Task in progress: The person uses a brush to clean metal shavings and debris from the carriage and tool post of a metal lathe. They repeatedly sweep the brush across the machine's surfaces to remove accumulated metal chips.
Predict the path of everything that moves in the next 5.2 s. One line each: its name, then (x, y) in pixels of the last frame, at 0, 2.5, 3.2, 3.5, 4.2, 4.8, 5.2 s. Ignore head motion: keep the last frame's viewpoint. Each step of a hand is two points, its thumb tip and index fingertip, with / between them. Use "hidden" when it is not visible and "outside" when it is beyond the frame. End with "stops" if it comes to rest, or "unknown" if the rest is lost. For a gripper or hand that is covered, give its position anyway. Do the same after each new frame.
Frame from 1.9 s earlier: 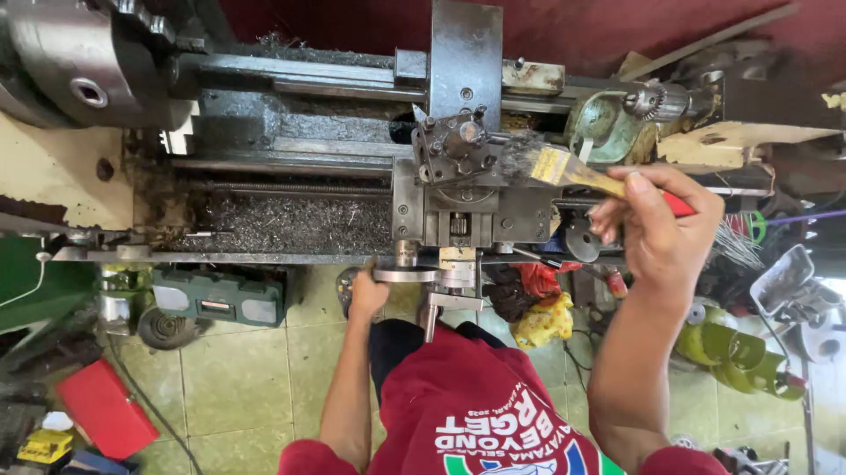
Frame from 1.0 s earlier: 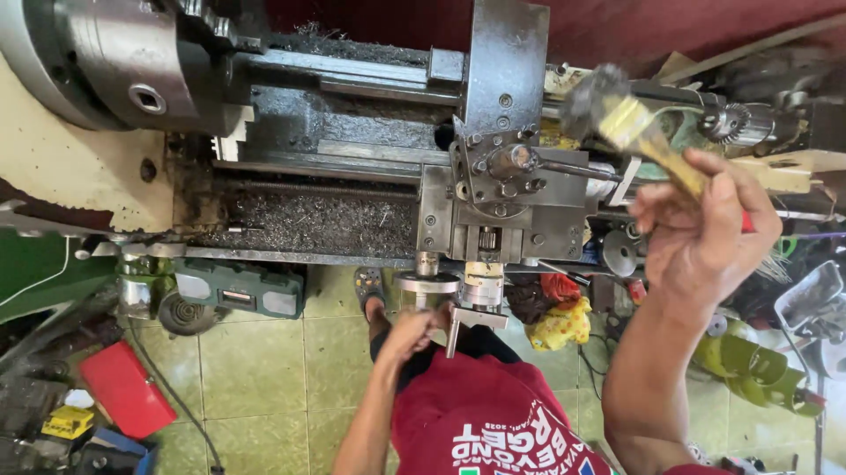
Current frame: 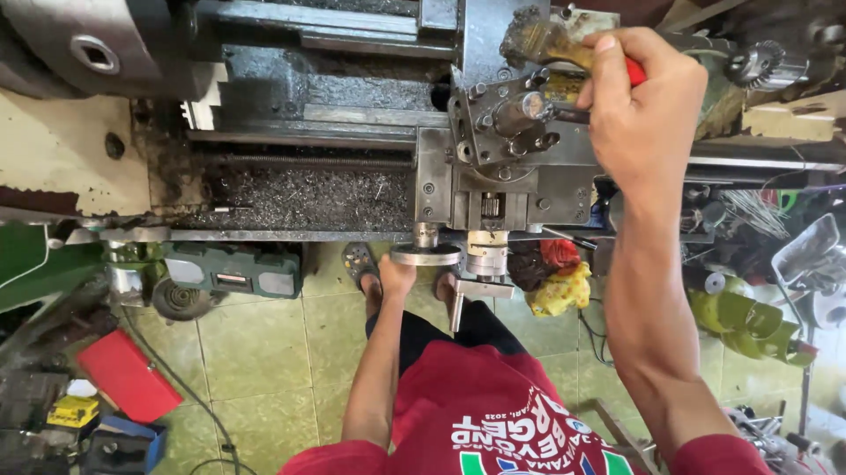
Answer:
paintbrush with red-tipped handle: (571, 50) (583, 53) (547, 5) (520, 24) (512, 29) (510, 29) (505, 23)
round metal carriage handwheel: (426, 255) (427, 263) (412, 259) (407, 264) (406, 263) (397, 258) (394, 264)
left hand: (411, 257)/(405, 259) (408, 260)/(418, 250) (449, 281)/(446, 287) (406, 269)/(406, 272) (428, 292)/(432, 293) (394, 276)/(356, 252) (361, 274)/(382, 249)
right hand: (606, 39)/(579, 50) (605, 51)/(596, 62) (565, 38)/(565, 17) (537, 46)/(536, 28) (529, 47)/(529, 32) (528, 46)/(526, 34) (518, 40)/(515, 37)

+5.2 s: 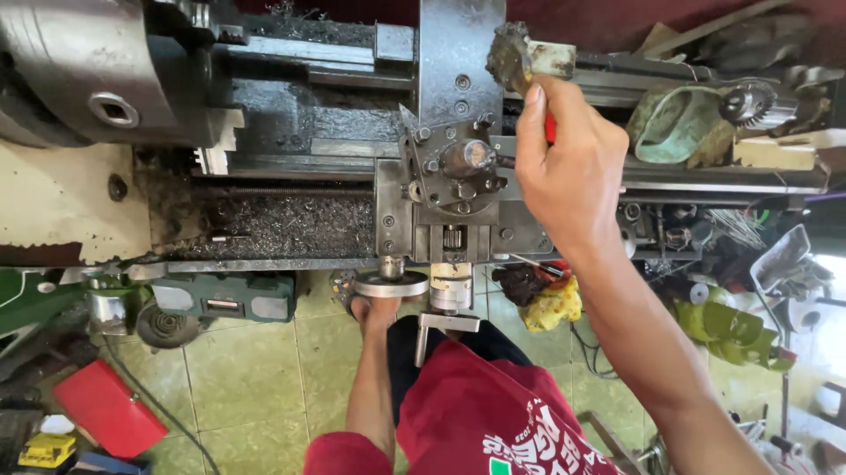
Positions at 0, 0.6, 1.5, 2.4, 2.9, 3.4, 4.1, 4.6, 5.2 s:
paintbrush with red-tipped handle: (524, 79) (503, 44) (468, 51) (464, 72) (460, 57) (453, 61) (428, 65) (405, 49) (399, 64)
round metal carriage handwheel: (391, 284) (382, 279) (369, 276) (369, 277) (368, 268) (369, 280) (354, 281) (351, 276) (336, 288)
metal cross-slide crank handle: (447, 322) (447, 322) (447, 322) (447, 322) (447, 322) (447, 322) (447, 322) (447, 322) (383, 323)
left hand: (357, 295)/(379, 269) (382, 303)/(407, 279) (355, 297)/(359, 305) (344, 294)/(315, 279) (361, 283)/(346, 291) (407, 305)/(406, 305) (394, 315)/(398, 319) (356, 289)/(365, 291) (351, 325)/(366, 346)
right hand: (537, 97)/(533, 92) (520, 92)/(518, 63) (477, 96)/(479, 66) (474, 88)/(475, 89) (472, 88)/(472, 91) (463, 89)/(462, 82) (442, 92)/(446, 105) (418, 87)/(422, 74) (411, 86)/(415, 95)

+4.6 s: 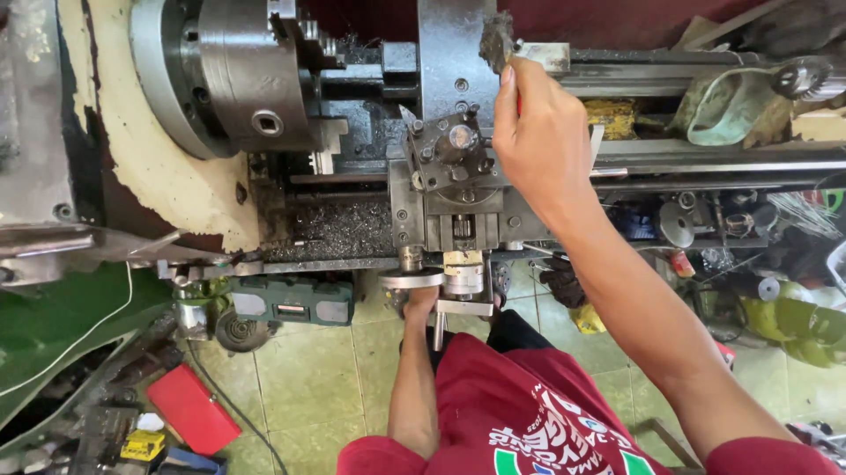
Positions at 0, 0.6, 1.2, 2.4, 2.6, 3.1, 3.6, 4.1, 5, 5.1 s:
paintbrush with red-tipped handle: (501, 53) (497, 65) (493, 74) (490, 58) stops
left hand: (416, 291)/(424, 292) (429, 312)/(440, 334) (493, 307)/(491, 314) (444, 314)/(440, 331) (487, 309)/(489, 334) (484, 313)/(484, 334) (482, 313)/(488, 333) (502, 312)/(504, 336) (459, 318)/(456, 339) (491, 315)/(491, 336)
right hand: (513, 83)/(513, 73) (508, 82)/(508, 90) (502, 79)/(508, 95) (501, 68)/(499, 81) (502, 68)/(497, 81) (502, 64)/(502, 77) (503, 61)/(499, 74) (503, 58)/(502, 69) (504, 47)/(505, 62) (503, 48)/(504, 63)

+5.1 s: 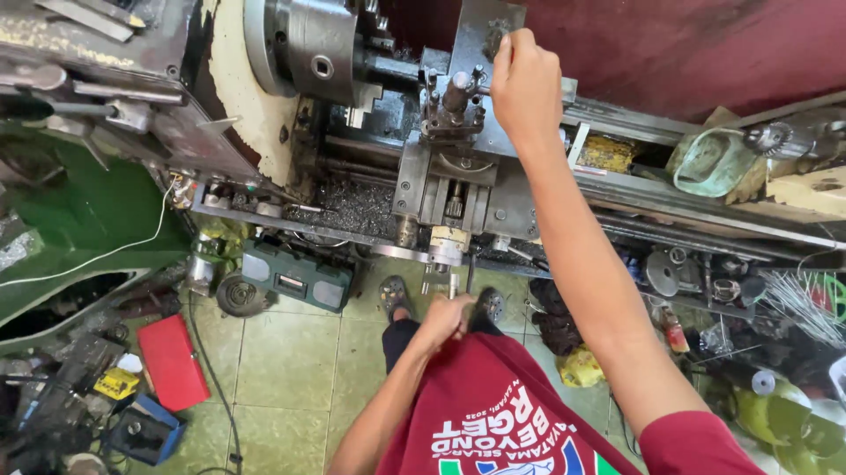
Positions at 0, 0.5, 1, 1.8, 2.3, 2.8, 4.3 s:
left hand: (467, 295)/(463, 312) (463, 286)/(459, 305) (435, 285)/(428, 296) (452, 295)/(451, 310) (440, 293)/(439, 304) (439, 287)/(430, 301) (458, 283)/(451, 307)
right hand: (507, 39)/(508, 54) (507, 37)/(505, 51) (507, 39)/(505, 44) (513, 32)/(516, 59) (514, 33)/(517, 55) (505, 36)/(512, 38) (503, 34)/(511, 48)

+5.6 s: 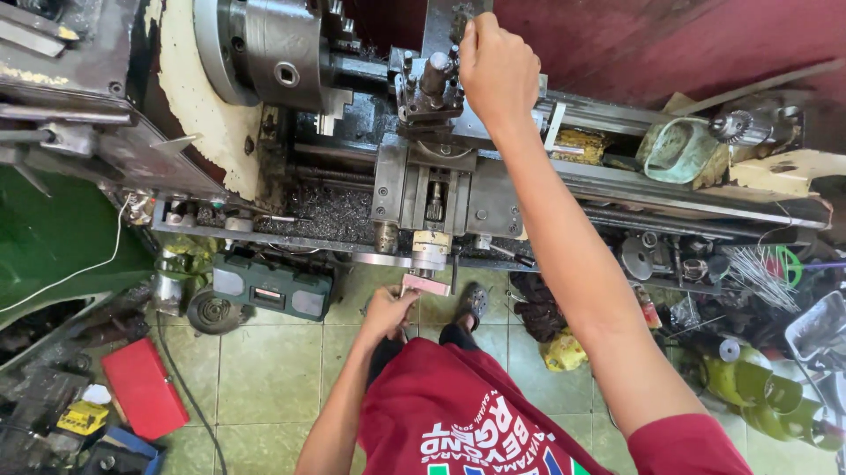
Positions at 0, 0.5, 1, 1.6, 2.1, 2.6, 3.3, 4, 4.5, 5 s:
paintbrush with red-tipped handle: (463, 26) outside (531, 41) (520, 60) (520, 61) (518, 63) (520, 60) (521, 59) (492, 160) (419, 189)
left hand: (416, 294)/(417, 300) (421, 284)/(409, 299) (424, 284)/(413, 298) (453, 291)/(464, 309) (423, 299)/(424, 315) (431, 295)/(427, 314) (428, 290)/(425, 317) (443, 288)/(436, 301) (395, 287)/(432, 293) (412, 282)/(430, 293)
right hand: (472, 30)/(480, 43) outside (547, 53)/(538, 49) (532, 70)/(527, 68) (533, 69)/(529, 69) (533, 67)/(529, 69) (534, 66)/(527, 65) (540, 68)/(531, 66) (506, 174)/(506, 161) (419, 191)/(416, 185)

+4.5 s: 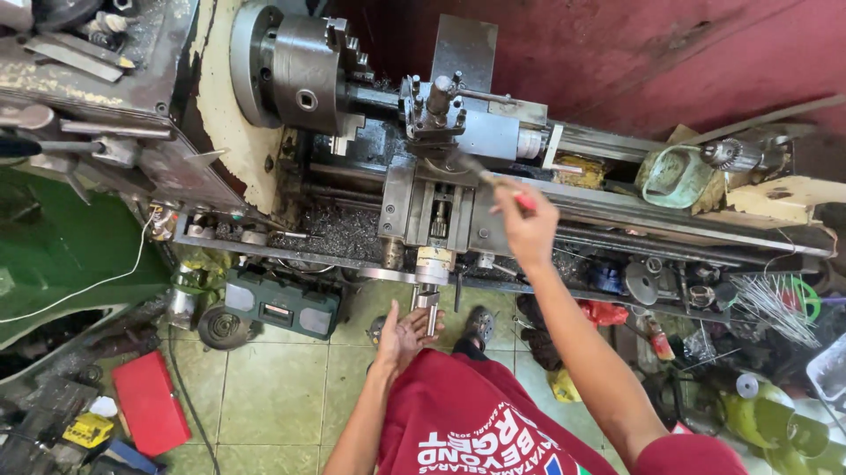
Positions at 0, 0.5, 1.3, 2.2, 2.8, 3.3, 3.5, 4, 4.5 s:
paintbrush with red-tipped handle: (486, 177) (418, 203) (423, 174) (426, 176) (440, 211) (450, 188) (461, 187) (463, 186) (481, 175)
left hand: (396, 301)/(432, 308) (411, 294)/(430, 308) (413, 292)/(429, 309) (416, 295)/(427, 314) (417, 289)/(428, 311) (413, 294)/(432, 310) (412, 294)/(436, 309) (412, 293)/(439, 308) (436, 315)/(416, 323)
right hand: (499, 190)/(499, 178) (418, 205)/(416, 200) (417, 186)/(415, 189) (415, 197)/(416, 197) (430, 217)/(428, 213) (447, 198)/(443, 197) (455, 198)/(452, 199) (463, 185)/(465, 188) (487, 173)/(483, 176)

